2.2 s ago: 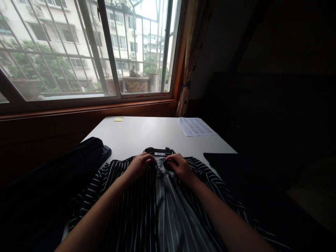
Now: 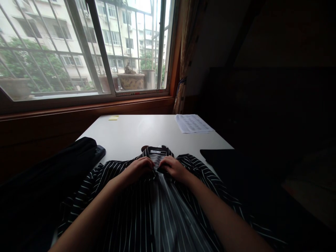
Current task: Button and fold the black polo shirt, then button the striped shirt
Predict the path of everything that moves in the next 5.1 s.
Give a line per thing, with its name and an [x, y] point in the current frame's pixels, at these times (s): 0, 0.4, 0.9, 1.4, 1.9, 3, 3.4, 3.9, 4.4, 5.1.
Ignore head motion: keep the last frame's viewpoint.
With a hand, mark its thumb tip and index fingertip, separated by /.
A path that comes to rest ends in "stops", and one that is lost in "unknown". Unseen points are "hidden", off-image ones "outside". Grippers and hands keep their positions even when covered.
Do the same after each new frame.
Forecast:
right hand: [163, 166]/[160, 168] [163, 165]/[161, 166] [159, 170]/[157, 171] [160, 169]/[157, 171] [161, 171]/[157, 172] [160, 171]/[158, 172] [159, 172]/[156, 172] stops

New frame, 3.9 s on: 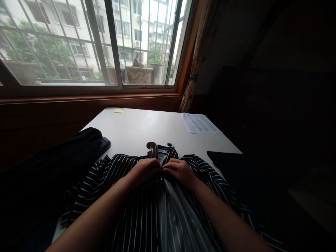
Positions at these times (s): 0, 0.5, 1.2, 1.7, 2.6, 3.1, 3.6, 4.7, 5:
left hand: [161, 171]/[161, 169] [160, 168]/[162, 169] [160, 167]/[161, 166] [159, 167]/[160, 166] [158, 164]/[159, 165] [160, 168]/[161, 168] [161, 172]/[163, 171] stops

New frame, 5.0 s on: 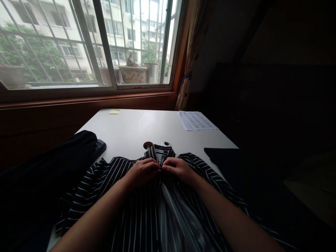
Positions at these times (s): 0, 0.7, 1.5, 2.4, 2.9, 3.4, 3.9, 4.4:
left hand: [159, 171]/[161, 170] [153, 165]/[157, 158] [157, 165]/[160, 161] [156, 163]/[158, 160] [155, 162]/[157, 159] [151, 157]/[154, 155] stops
right hand: [163, 168]/[163, 169] [164, 167]/[161, 155] [164, 163]/[162, 163] [163, 165]/[163, 166] [164, 165]/[162, 163] [169, 159]/[167, 153] [163, 167]/[164, 169] [167, 162]/[166, 171]

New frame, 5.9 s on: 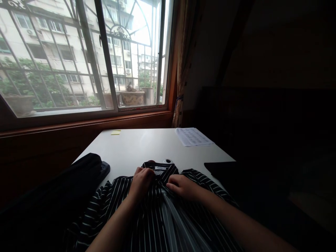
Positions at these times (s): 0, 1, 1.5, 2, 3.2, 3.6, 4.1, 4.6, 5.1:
black shirt with white stripes: [160, 212] [161, 209] [162, 208] [163, 213] [165, 212] stops
left hand: [153, 174]/[155, 175] [150, 172]/[153, 171] [149, 172]/[152, 171] [154, 194]/[158, 197] [159, 196]/[159, 198] [161, 198]/[164, 197] [162, 196]/[164, 194] [163, 197]/[164, 196] [164, 196]/[163, 198]
right hand: [168, 186]/[170, 189] [171, 189]/[169, 189] [165, 195]/[164, 198] [168, 191]/[166, 196] [171, 186]/[169, 191] [171, 187]/[168, 192] [170, 189]/[167, 193] stops

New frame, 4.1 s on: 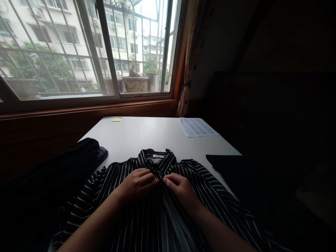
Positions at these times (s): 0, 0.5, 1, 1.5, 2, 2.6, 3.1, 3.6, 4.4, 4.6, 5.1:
right hand: [165, 179]/[162, 182] [164, 180]/[161, 183] [165, 179]/[161, 182] [164, 181]/[159, 179] [163, 184]/[158, 178] stops

